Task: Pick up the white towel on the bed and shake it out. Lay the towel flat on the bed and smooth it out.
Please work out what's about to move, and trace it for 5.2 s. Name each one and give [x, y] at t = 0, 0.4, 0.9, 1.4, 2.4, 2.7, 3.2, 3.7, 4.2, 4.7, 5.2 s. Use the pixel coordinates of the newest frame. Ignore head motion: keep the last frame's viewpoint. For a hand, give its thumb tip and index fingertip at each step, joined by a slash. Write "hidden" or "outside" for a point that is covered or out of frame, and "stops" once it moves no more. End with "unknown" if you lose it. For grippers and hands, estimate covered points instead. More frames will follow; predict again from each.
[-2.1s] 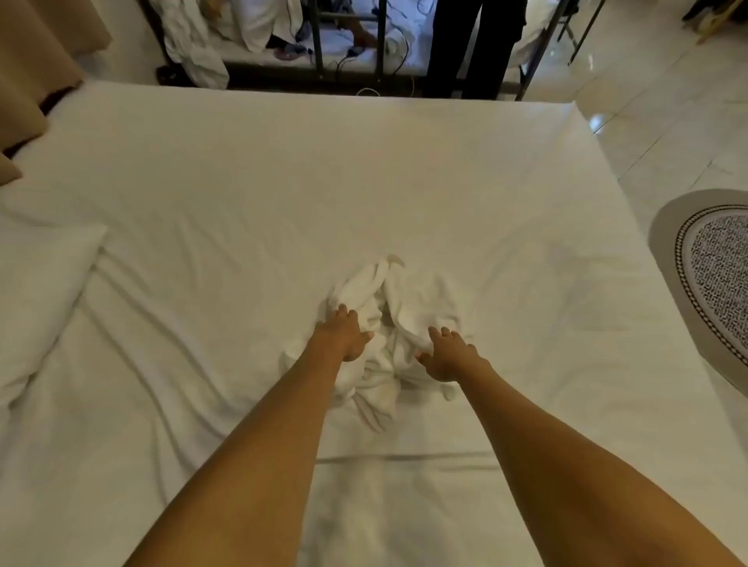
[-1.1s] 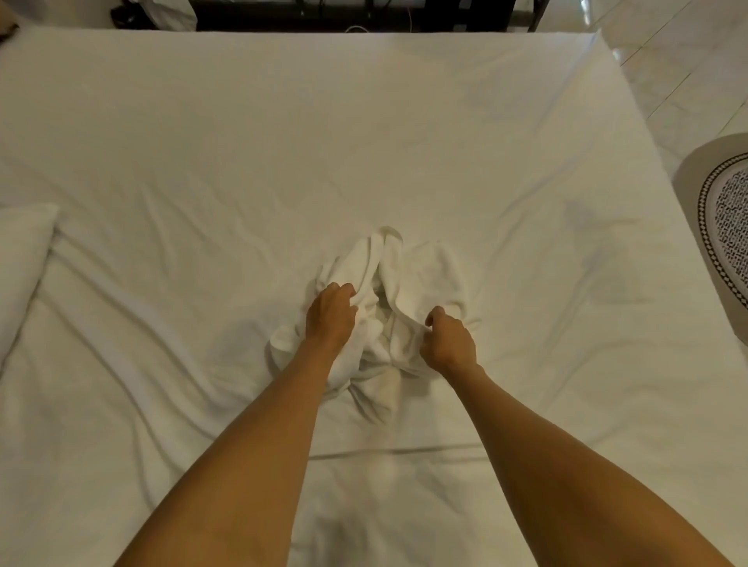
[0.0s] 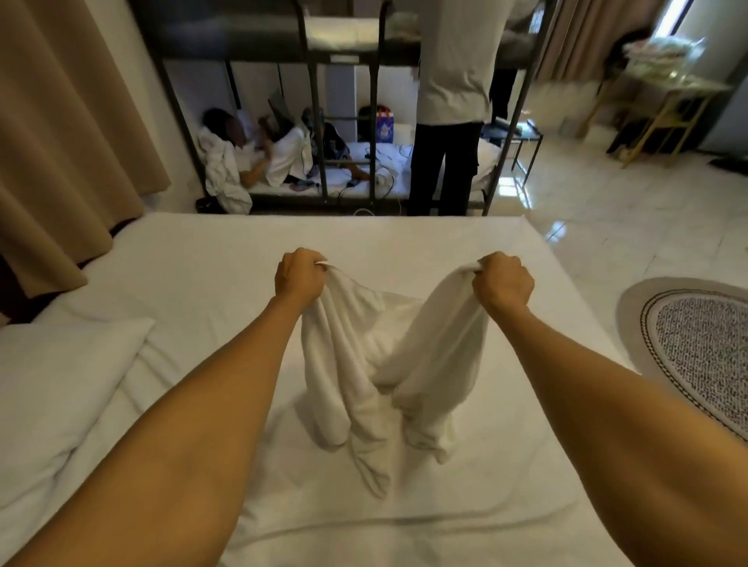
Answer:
white towel: [388, 362] [395, 305] [388, 222] [352, 262] [374, 333] [373, 388] [367, 432] [361, 433] [364, 432] [377, 412] [387, 419]
left hand: [313, 263]/[324, 268] [295, 110]/[299, 133] outside [148, 12]/[148, 35] [288, 215]/[272, 215] [341, 304]/[328, 316] [367, 382]/[364, 390] [376, 424]/[391, 408] [381, 415]/[393, 411] [424, 391]/[396, 394] [391, 395]/[387, 398]
right hand: [492, 276]/[483, 280] [531, 133]/[524, 132] outside [572, 48]/[586, 45] [457, 203]/[470, 200] [398, 300]/[413, 313] [380, 366]/[388, 388] [384, 385]/[397, 407] [397, 412]/[401, 418] [397, 445]/[404, 444] [412, 458]/[403, 450]

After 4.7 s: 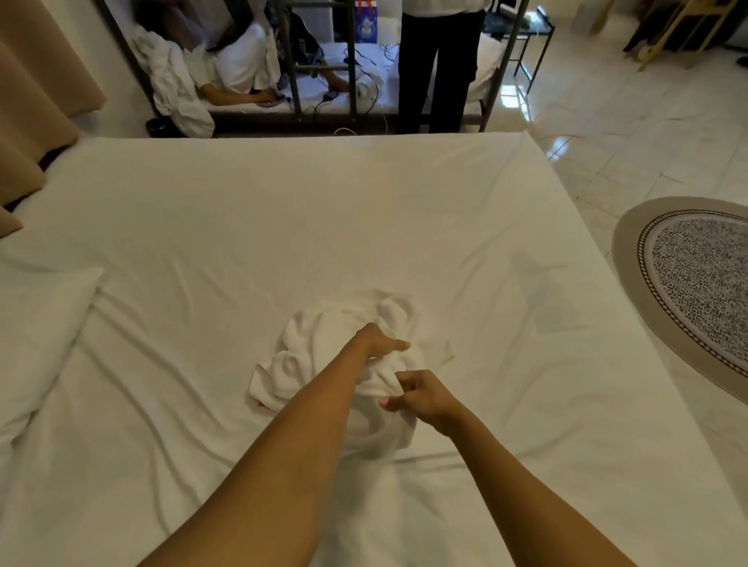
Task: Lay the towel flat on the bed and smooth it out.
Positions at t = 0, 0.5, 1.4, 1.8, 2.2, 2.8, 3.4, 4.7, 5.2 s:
white towel: [356, 368] [368, 374] [343, 322] [329, 354] [328, 371] [326, 356] [326, 354] [328, 284] [354, 346]
left hand: [410, 342]/[379, 344] [373, 346]/[370, 347] [232, 215]/[229, 219] [181, 320]/[184, 322] [168, 387]/[176, 380] [117, 349]/[122, 340] [131, 354]/[135, 339] [165, 335]/[162, 332] [221, 471]/[212, 473]
right hand: [379, 407]/[387, 402] [396, 418]/[387, 409] [448, 336]/[443, 328] [435, 375]/[430, 363] [437, 434]/[444, 414] [447, 365]/[454, 355] [460, 374]/[455, 367] [491, 323]/[468, 296] [477, 461]/[455, 433]

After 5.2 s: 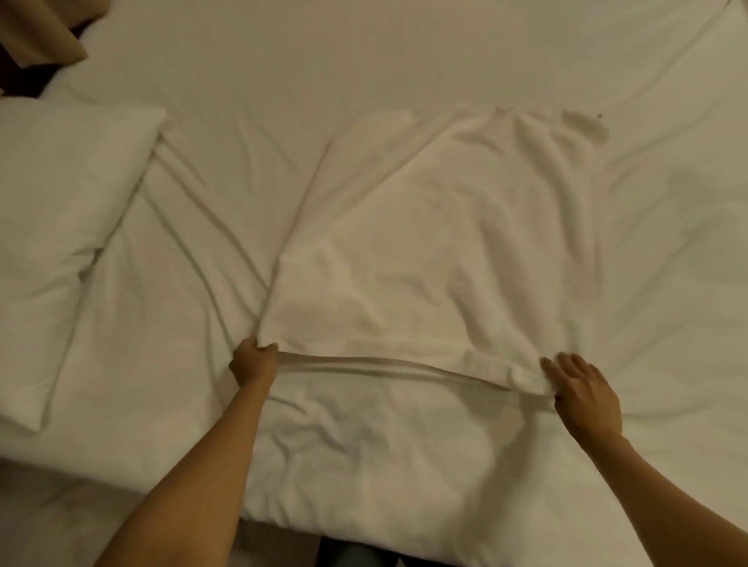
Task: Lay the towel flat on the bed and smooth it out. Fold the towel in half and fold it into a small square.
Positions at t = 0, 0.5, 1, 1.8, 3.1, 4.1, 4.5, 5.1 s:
white towel: [442, 246] [447, 242] [445, 260] [442, 263] [441, 259] [486, 250] [488, 251] [485, 265]
left hand: [276, 348]/[265, 348] [283, 345]/[283, 311] [243, 389]/[275, 352] [299, 393]/[296, 358] [503, 257]/[501, 232] [596, 237]/[586, 202] [579, 202]/[576, 190] [582, 183]/[569, 187]
right hand: [574, 409]/[551, 372] [551, 394]/[542, 365] [564, 418]/[548, 383] [508, 434]/[529, 397] [536, 393]/[557, 374] [568, 358]/[570, 372] [551, 361]/[566, 359] [526, 401]/[544, 372]

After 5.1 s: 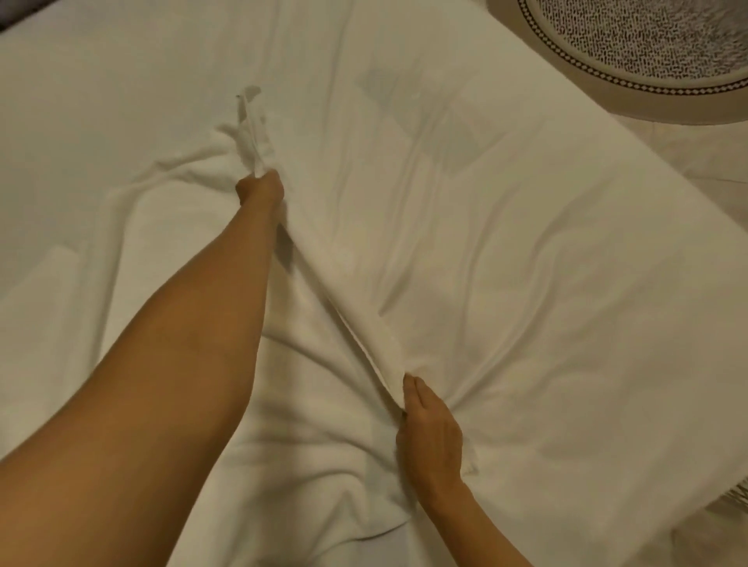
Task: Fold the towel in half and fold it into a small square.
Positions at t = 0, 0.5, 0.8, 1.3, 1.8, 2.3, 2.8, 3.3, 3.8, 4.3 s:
white towel: [257, 339] [222, 363] [212, 400] [194, 409] [220, 385] [210, 385] [209, 379] [219, 376] [217, 394] [217, 394]
left hand: [274, 171]/[272, 180] [134, 225]/[129, 209] [49, 296]/[68, 274] outside [31, 390]/[15, 360] [37, 418]/[23, 388] [57, 462]/[30, 428] [64, 499]/[37, 464] [11, 472]/outside outside
right hand: [413, 437]/[406, 390] [354, 493]/[330, 451] outside/[224, 520] outside outside outside outside outside [136, 472]/[147, 421] [104, 304]/[101, 261]

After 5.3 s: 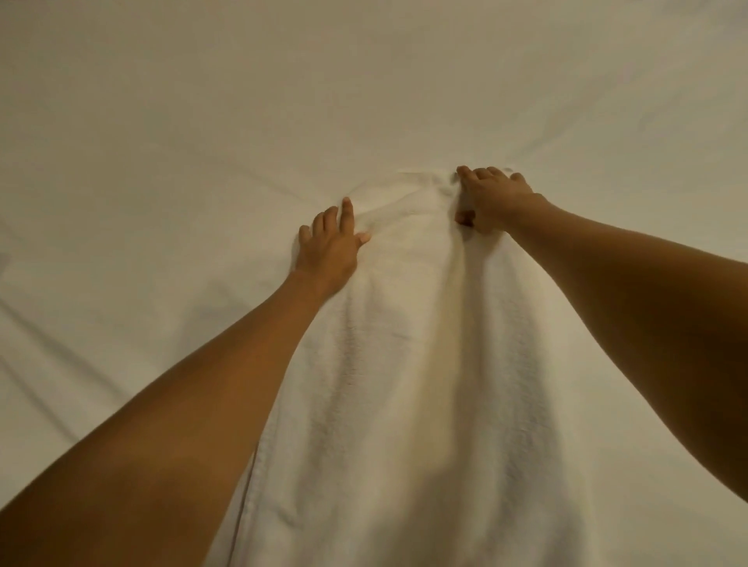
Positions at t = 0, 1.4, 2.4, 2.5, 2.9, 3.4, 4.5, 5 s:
white towel: [403, 392] [415, 556] outside outside outside outside stops
left hand: [365, 230]/[341, 199] [287, 504]/[334, 426] outside outside outside outside outside/[346, 533] outside/[553, 446]
right hand: [462, 216]/[464, 169] outside/[548, 476] outside outside outside outside outside outside

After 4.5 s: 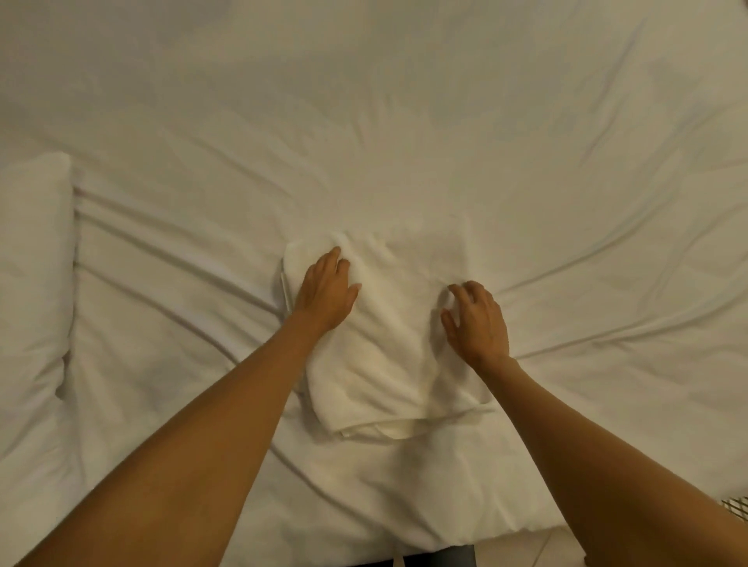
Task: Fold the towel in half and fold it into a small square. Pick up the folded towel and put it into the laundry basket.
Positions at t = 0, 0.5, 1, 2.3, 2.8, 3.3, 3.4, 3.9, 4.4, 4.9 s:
white towel: [388, 327] [388, 327] [388, 331] [401, 311] outside outside outside outside outside outside
left hand: [358, 281]/[344, 258] [437, 258]/[439, 206] [442, 246]/[465, 234] [313, 218]/[312, 193] [574, 201]/[571, 153] outside outside outside outside outside
right hand: [446, 314]/[454, 292] [449, 315]/[484, 293] [450, 357]/[478, 333] [526, 317]/[524, 294] outside outside outside outside outside outside

